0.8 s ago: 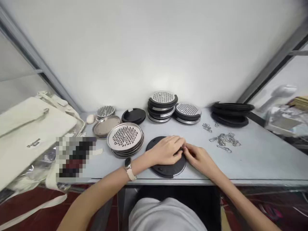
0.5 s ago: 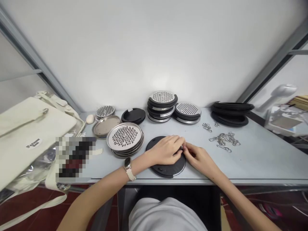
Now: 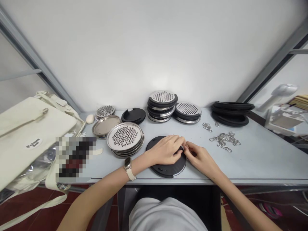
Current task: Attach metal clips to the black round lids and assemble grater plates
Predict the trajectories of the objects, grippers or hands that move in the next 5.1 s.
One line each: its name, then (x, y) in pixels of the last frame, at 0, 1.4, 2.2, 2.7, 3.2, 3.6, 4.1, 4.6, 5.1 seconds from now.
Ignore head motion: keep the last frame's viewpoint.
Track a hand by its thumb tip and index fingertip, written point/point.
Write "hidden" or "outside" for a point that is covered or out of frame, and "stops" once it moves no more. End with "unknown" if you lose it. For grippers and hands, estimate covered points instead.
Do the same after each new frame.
right hand: (184, 149)/(187, 155) (183, 148)/(185, 154) (183, 149)/(189, 155) (184, 149)/(191, 156) (186, 148)/(195, 155) (184, 148)/(183, 153) (183, 149)/(187, 156) stops

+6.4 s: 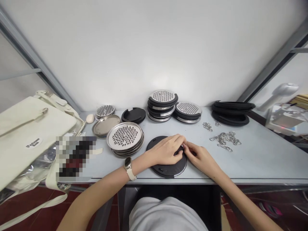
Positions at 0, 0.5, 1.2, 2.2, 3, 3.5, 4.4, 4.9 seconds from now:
right hand: (184, 148)/(184, 154) (185, 150)/(187, 156) (184, 149)/(189, 156) (184, 150)/(192, 156) (184, 149)/(193, 156) (184, 149)/(193, 156) (186, 150)/(195, 157) (186, 146)/(190, 154)

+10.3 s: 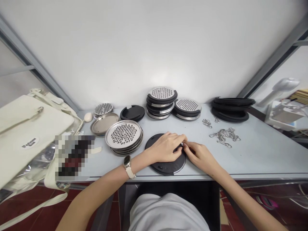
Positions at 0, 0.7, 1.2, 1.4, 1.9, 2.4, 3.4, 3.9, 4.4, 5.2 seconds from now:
left hand: (181, 147)/(185, 145) (181, 147)/(189, 140) (181, 147)/(189, 139) (181, 147)/(188, 140) (181, 148)/(187, 141) stops

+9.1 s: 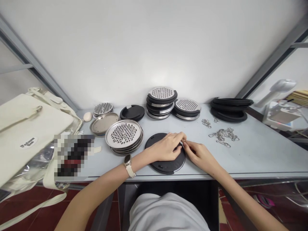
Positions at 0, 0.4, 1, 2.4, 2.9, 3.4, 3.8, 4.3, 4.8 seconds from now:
left hand: (180, 147)/(188, 143) (180, 147)/(188, 142) (179, 146)/(187, 142) (179, 145)/(188, 140) (178, 143)/(184, 137) (181, 145)/(185, 139) stops
right hand: (184, 144)/(187, 153) (184, 144)/(189, 153) (183, 144)/(186, 152) (184, 144)/(191, 151) (185, 142)/(192, 150) (183, 144)/(188, 152) stops

